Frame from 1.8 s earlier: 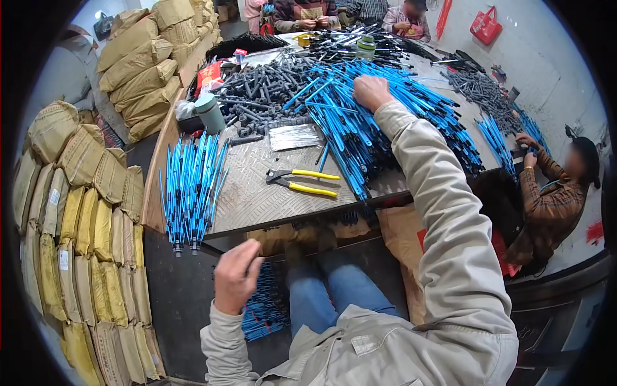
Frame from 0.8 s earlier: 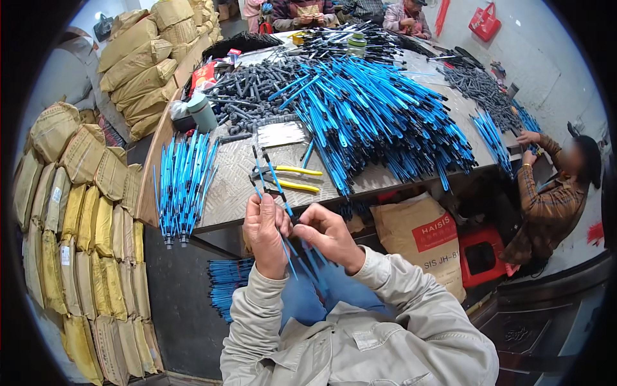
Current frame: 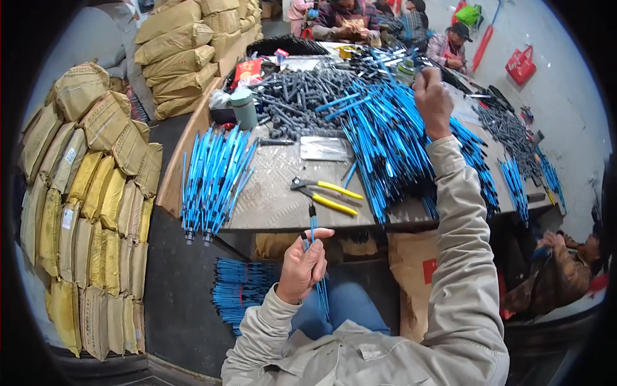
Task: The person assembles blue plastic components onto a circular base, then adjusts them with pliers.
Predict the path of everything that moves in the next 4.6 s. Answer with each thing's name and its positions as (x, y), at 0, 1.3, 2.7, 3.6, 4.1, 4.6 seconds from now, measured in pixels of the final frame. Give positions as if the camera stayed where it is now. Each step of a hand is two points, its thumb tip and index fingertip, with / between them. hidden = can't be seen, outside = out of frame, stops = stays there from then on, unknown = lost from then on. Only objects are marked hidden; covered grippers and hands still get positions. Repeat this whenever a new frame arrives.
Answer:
bundle of blue ribs with black tips: (316, 256) (320, 261) (309, 258) (309, 257) (285, 261) (289, 261)
left hand: (317, 243)/(328, 242) (313, 234)/(326, 237) (306, 234)/(315, 227) (319, 250)/(322, 241) (268, 256)/(279, 251) (279, 255)/(291, 263)
right hand: (417, 78)/(423, 80) (412, 107)/(418, 108) (360, 252)/(343, 238) (341, 266)/(340, 263) (376, 93)/(380, 94) (377, 98)/(379, 93)

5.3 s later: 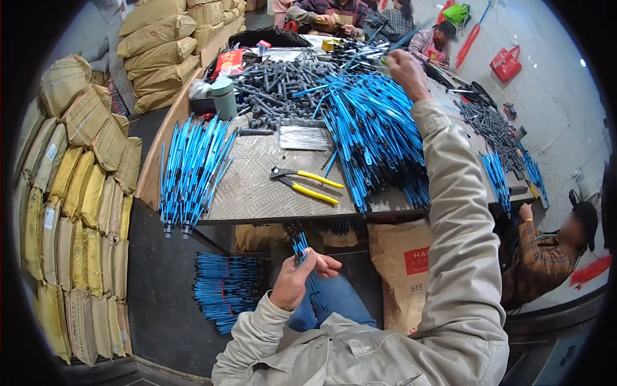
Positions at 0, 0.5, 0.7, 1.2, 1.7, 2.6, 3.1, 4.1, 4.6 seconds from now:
bundle of blue ribs with black tips: (307, 268) (311, 271) (306, 270) (296, 242) (283, 246) (253, 248) (264, 245) (226, 222) (250, 229)
left hand: (312, 252)/(323, 268) (310, 244)/(323, 257) (305, 244)/(318, 255) (289, 213)/(304, 209) (270, 216)/(282, 210) (226, 214)/(242, 207) (245, 217)/(247, 207) (230, 221)/(230, 212) (259, 237)/(266, 231)
right hand: (390, 54)/(392, 53) (387, 35)/(392, 28) (391, 39)/(395, 39) (408, 223)/(401, 218) (357, 169)/(352, 168) (362, 236)/(354, 220) (336, 274)/(327, 262) (336, 80)/(337, 81) (353, 25)/(356, 29)

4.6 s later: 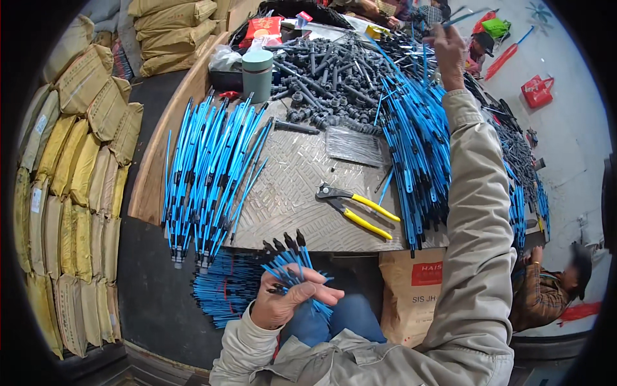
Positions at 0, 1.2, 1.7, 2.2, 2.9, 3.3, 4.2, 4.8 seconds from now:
bundle of blue ribs with black tips: (297, 277) (343, 317) (406, 343) (398, 338) (402, 374) (377, 328) (366, 320) (380, 301)
left hand: (310, 288)/(319, 281) (352, 303)/(351, 289) (417, 347)/(420, 336) (404, 342)/(408, 334) outside/(407, 376) (371, 329)/(378, 320) (376, 318)/(382, 305) (393, 290)/(397, 277)
right hand: (436, 25)/(435, 30) (395, 296)/(389, 293) (433, 341)/(434, 334) (406, 345)/(406, 341) (512, 180)/(505, 170) (446, 123)/(451, 125) (523, 168)/(521, 169) (425, 298)/(429, 289)

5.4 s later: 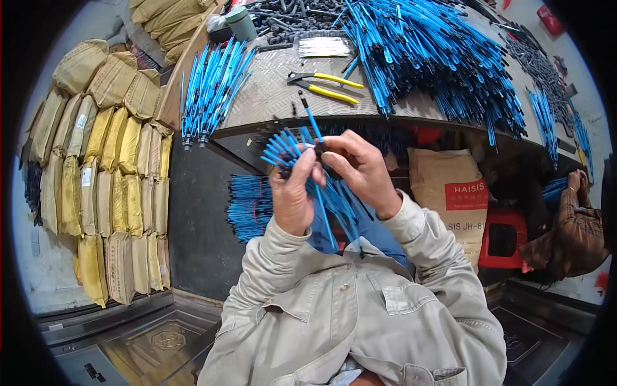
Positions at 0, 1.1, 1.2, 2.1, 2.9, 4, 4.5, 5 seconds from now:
bundle of blue ribs with black tips: (307, 172) (284, 149) (285, 152) (315, 169) (299, 146) (284, 106) stops
left hand: (305, 157)/(309, 151) (306, 161)/(312, 152) (311, 165)/(316, 156) (332, 142)/(343, 131) (315, 165)/(325, 153) (294, 115)/(308, 106) (287, 118)/(301, 107) (284, 120)/(298, 107)
right hand: (330, 150)/(325, 135) (348, 94)/(354, 82) (339, 105)/(341, 90) (358, 196)/(316, 223) (332, 55)/(301, 69) (324, 38)/(321, 38) (315, 92)/(308, 85) (322, 102)/(304, 86)

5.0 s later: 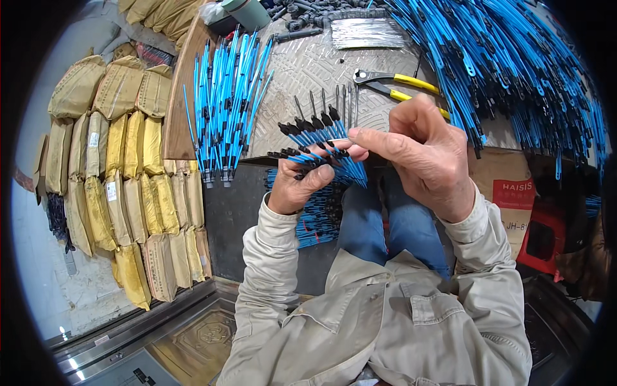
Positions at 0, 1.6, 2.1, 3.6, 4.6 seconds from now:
thin silver wire: (336, 141) (319, 150) (313, 150) (307, 155) (314, 155)
left hand: (330, 174)/(345, 141) (329, 171)/(337, 158) (330, 172)/(333, 158) (340, 178)/(342, 155) (349, 181)/(352, 159)
right hand: (384, 147)/(359, 131) (363, 150)/(338, 140) (359, 153)/(339, 140) (350, 157)/(341, 148) (354, 157)/(338, 146)

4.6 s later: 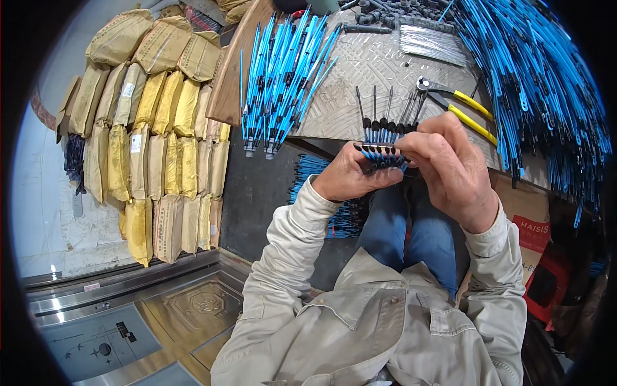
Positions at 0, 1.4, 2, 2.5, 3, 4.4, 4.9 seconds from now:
bundle of blue ribs with black tips: (382, 147) (381, 166) (373, 170) (380, 154) (379, 156) (374, 151) (375, 150)
thin silver wire: (378, 146) (375, 150) (384, 154) (390, 156) (393, 156) (377, 148) (378, 148)
left hand: (398, 180)/(404, 159) (356, 139)/(393, 150) (396, 175)/(399, 158) (401, 168)/(409, 153) (399, 171)/(407, 159) (393, 165)/(402, 152) (394, 165)/(402, 153)
right hand: (414, 157)/(406, 142) (404, 156)/(394, 139) (397, 137)/(382, 129) (439, 42)/(440, 40) (434, 40)/(436, 38) (451, 132)/(430, 114) (456, 133)/(433, 114)

